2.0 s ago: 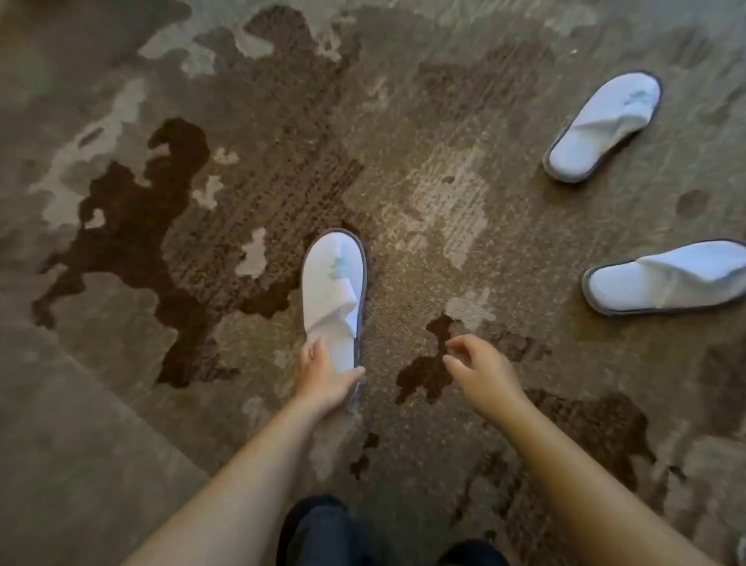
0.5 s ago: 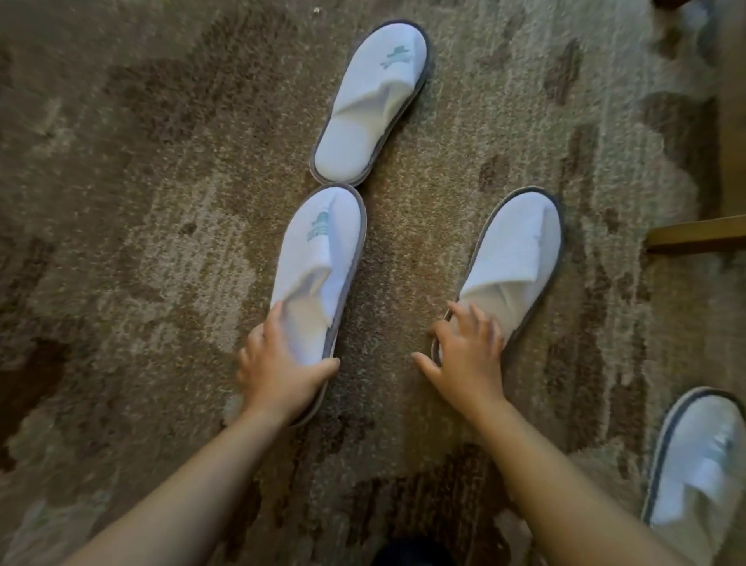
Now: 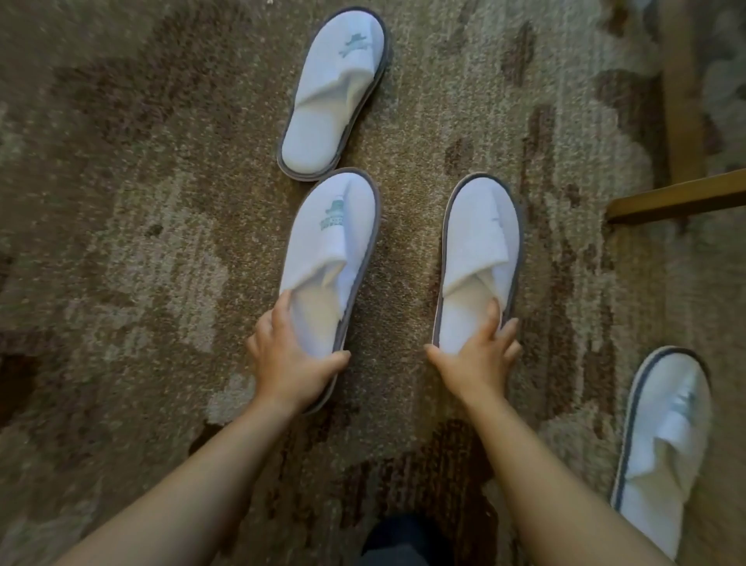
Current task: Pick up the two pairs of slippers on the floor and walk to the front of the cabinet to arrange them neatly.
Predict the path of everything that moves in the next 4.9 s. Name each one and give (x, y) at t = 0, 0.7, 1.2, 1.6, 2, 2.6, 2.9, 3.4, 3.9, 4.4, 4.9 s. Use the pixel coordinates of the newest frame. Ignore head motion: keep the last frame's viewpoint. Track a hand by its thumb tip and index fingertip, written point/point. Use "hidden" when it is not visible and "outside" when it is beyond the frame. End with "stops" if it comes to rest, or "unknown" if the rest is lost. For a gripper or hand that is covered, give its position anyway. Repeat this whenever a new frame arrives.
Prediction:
white slipper with partly hidden logo: (478, 271) hidden hidden hidden hidden hidden hidden hidden hidden hidden outside

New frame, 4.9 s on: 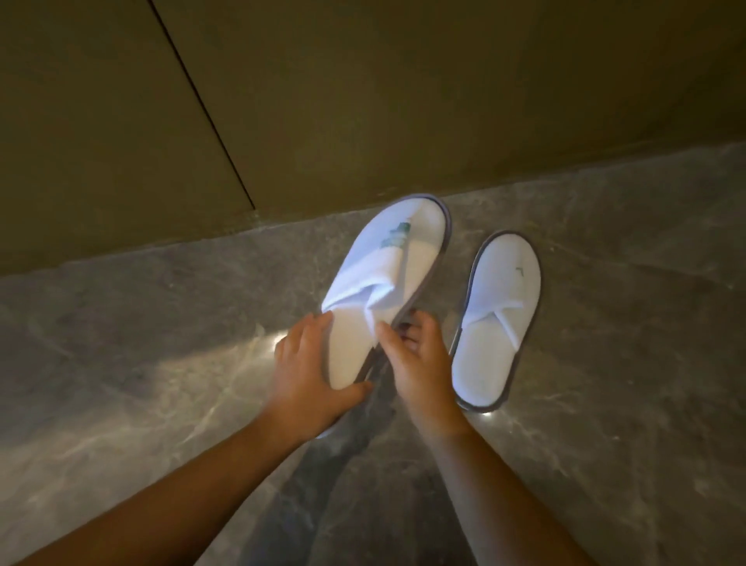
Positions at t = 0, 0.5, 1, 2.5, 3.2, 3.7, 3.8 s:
white slipper with green logo: (375, 292) (331, 319) (309, 320) (301, 320) stops
white slipper with partly hidden logo: (497, 321) (497, 321) (497, 321) (497, 321) (392, 297) stops
left hand: (365, 381)/(330, 307) (295, 384)/(263, 313) (296, 373)/(265, 316) (336, 381)/(316, 322) stops
right hand: (373, 325)/(396, 306) (339, 311)/(351, 284) (300, 350)/(333, 296) (439, 384)/(480, 338) (387, 396)/(396, 337) (397, 396)/(406, 335) (398, 395)/(408, 337)

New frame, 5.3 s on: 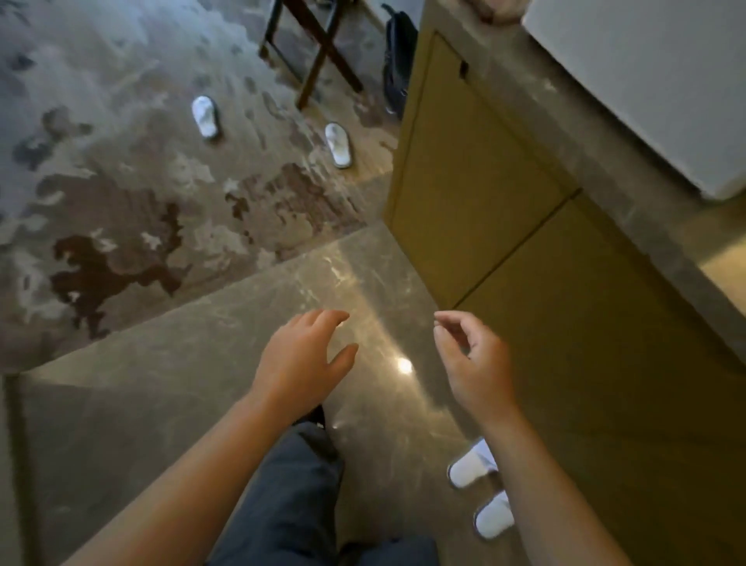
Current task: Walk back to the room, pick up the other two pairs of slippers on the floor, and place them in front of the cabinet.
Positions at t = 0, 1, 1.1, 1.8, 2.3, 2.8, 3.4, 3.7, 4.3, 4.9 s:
white slipper with clear green logo: (205, 117) (205, 117) (205, 117) (205, 117) (206, 115) (223, 117) (295, 123) (308, 126) (317, 116) (318, 5)
white slipper with creased upper: (338, 145) (338, 145) (338, 145) (338, 145) (338, 145) (338, 145) (338, 145) (344, 147) (337, 138) (329, 52)
left hand: (358, 338)/(350, 304) (165, 2)/outside (151, 9)/(141, 9) (168, 56)/(161, 56) (221, 129)/(200, 126) (232, 133)/(214, 126) (289, 144)/(284, 130) (303, 145)/(297, 131) (309, 132)/(305, 118) (287, 28)/(301, 5)
right hand: (434, 326)/(426, 313) outside outside (203, 49)/(209, 50) (250, 145)/(257, 133) (254, 146)/(259, 133) (325, 157)/(341, 149) (329, 162)/(350, 154) (321, 145)/(340, 142) (298, 56)/(330, 63)

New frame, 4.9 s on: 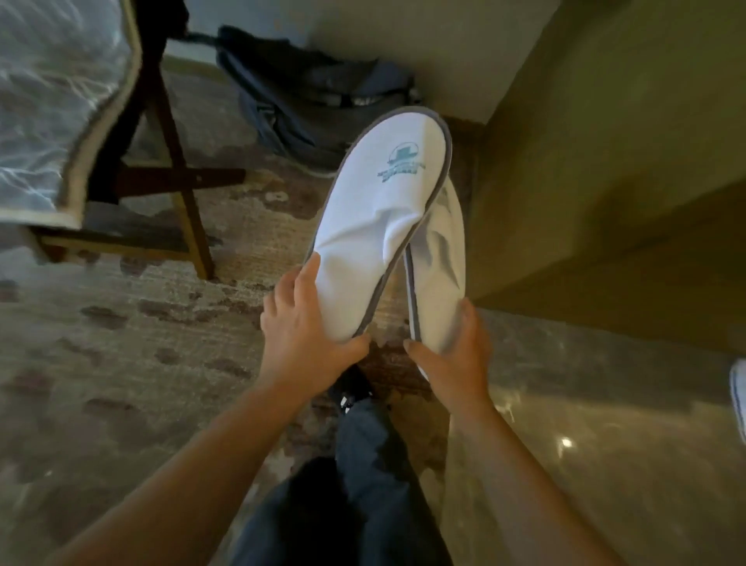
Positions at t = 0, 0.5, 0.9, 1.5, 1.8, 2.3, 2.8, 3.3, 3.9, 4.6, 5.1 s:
white slipper with clear green logo: (373, 231) outside hidden hidden hidden outside outside outside outside outside outside
white slipper with creased upper: (436, 274) outside hidden hidden hidden outside outside outside outside stops
left hand: (370, 336)/(316, 254) outside unknown
right hand: (400, 340)/(458, 292) outside unknown

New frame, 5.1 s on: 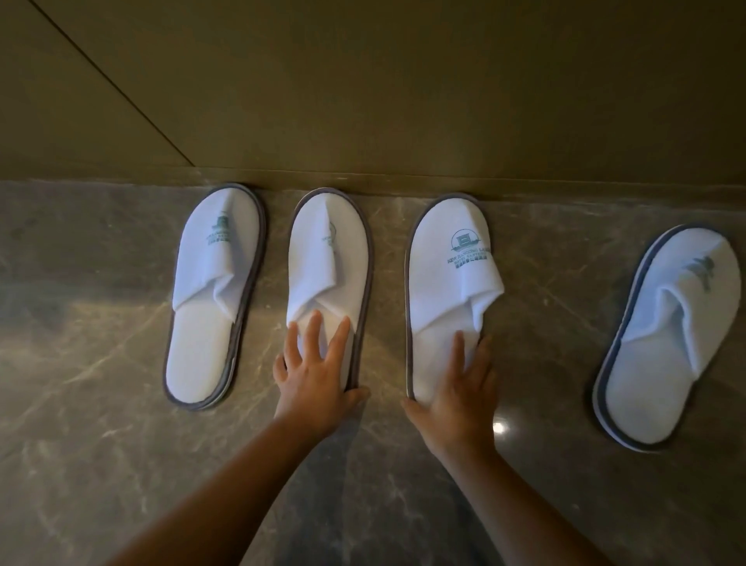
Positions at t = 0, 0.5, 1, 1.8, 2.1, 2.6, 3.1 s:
white slipper with creased upper: (667, 337) (667, 337) (667, 337) (667, 337) (670, 334) (554, 316) (563, 310)
left hand: (370, 385)/(341, 312) (370, 384)/(342, 310) (372, 384)/(343, 309) (467, 409)/(458, 330) (472, 406)/(461, 327) stops
right hand: (396, 392)/(458, 324) (388, 394)/(448, 324) (393, 396)/(460, 331) (572, 400)/(656, 376) (575, 389)/(673, 376) (525, 414)/(587, 359) (527, 403)/(594, 353)

